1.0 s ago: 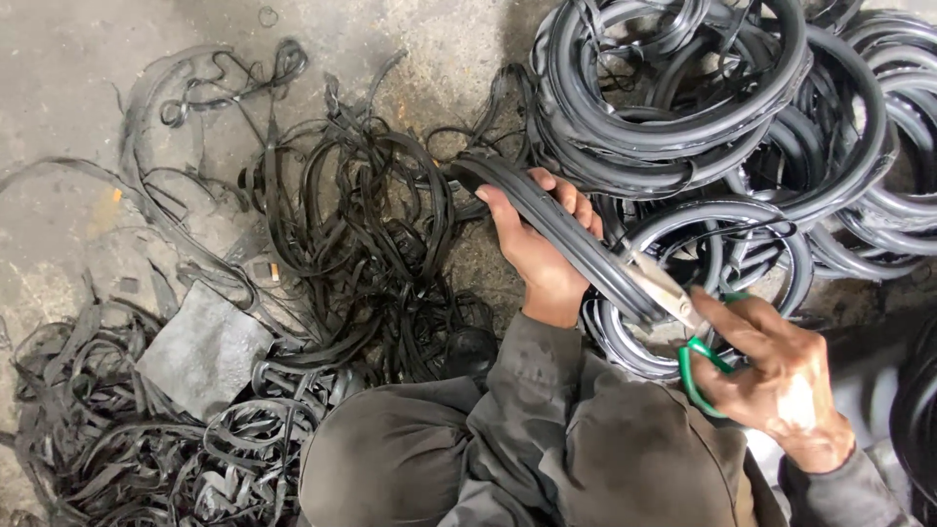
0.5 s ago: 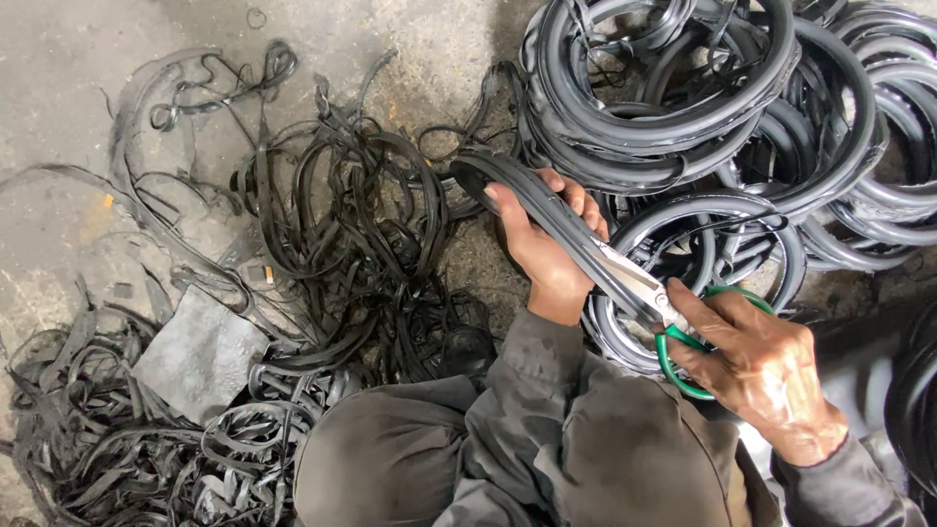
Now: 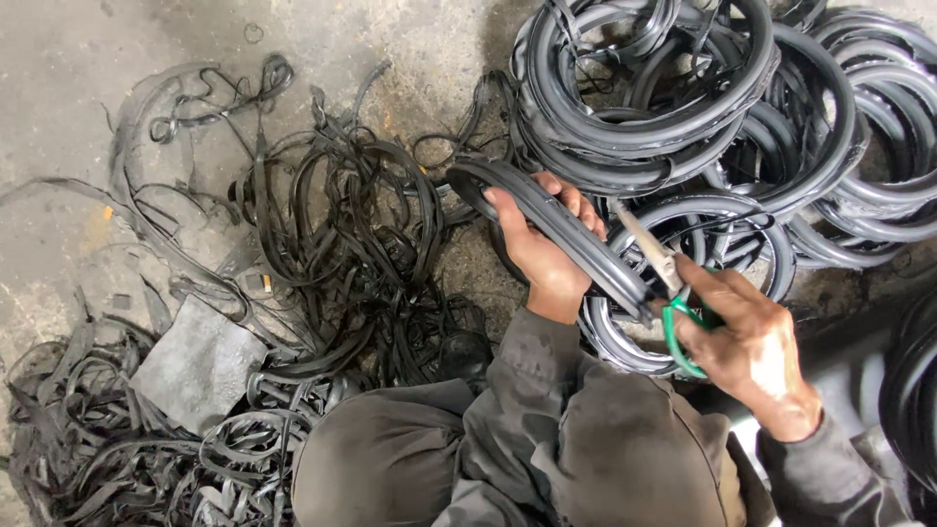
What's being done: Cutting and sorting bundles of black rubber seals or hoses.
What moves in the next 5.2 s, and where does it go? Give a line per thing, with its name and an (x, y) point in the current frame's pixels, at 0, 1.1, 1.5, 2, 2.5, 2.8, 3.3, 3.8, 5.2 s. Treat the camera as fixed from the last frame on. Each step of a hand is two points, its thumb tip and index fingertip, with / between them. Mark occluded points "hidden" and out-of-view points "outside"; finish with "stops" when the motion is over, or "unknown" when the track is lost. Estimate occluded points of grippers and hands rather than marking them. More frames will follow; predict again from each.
black rubber ring seal: (553, 231) (543, 222) (542, 226) (542, 223) (545, 228) (542, 228) (543, 231) (538, 228) (534, 220)
green-handled scissors: (674, 283) (654, 306) (646, 303) (640, 300) (672, 285) (648, 309) (655, 278) (639, 306) (597, 254)
left hand: (486, 195)/(556, 195) (467, 193)/(534, 184) (468, 196)/(534, 187) (472, 194)/(536, 190) (468, 197)/(531, 192) (467, 197)/(531, 190) (469, 201)/(530, 193) (468, 197)/(531, 193) (480, 200)/(542, 200)
right hand: (669, 313)/(678, 268) (659, 336)/(660, 283) (643, 336)/(650, 280) (637, 330)/(644, 274) (665, 311)/(679, 262) (653, 340)/(652, 285) (645, 309)/(661, 262) (628, 332)/(645, 287) (586, 288)/(597, 241)

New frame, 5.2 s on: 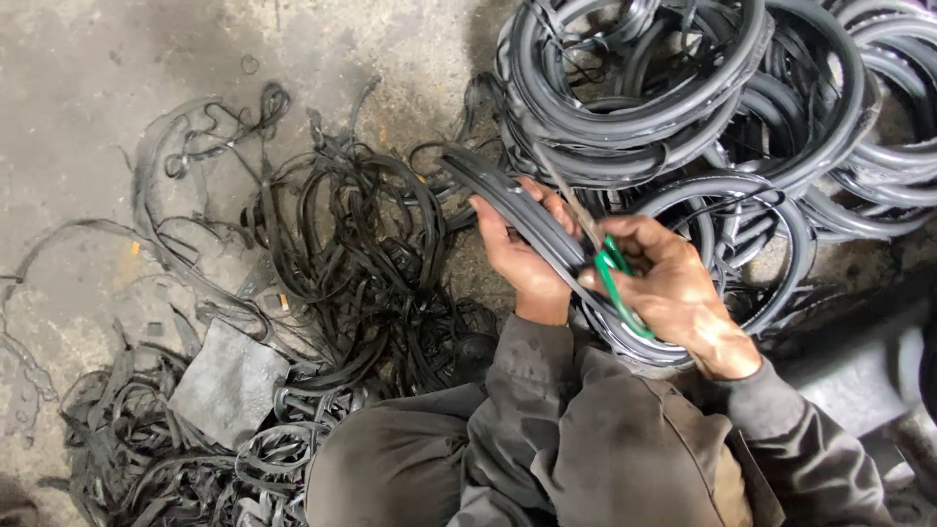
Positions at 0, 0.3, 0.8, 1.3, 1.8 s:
black rubber ring seal: (527, 217) (543, 228) (541, 222) stops
green-handled scissors: (599, 246) (644, 278) (674, 310) (658, 312) (655, 303)
right hand: (588, 282)/(599, 232) (627, 314)/(639, 261) (678, 344)/(679, 286) (657, 346)/(664, 288) (655, 338)/(661, 279)

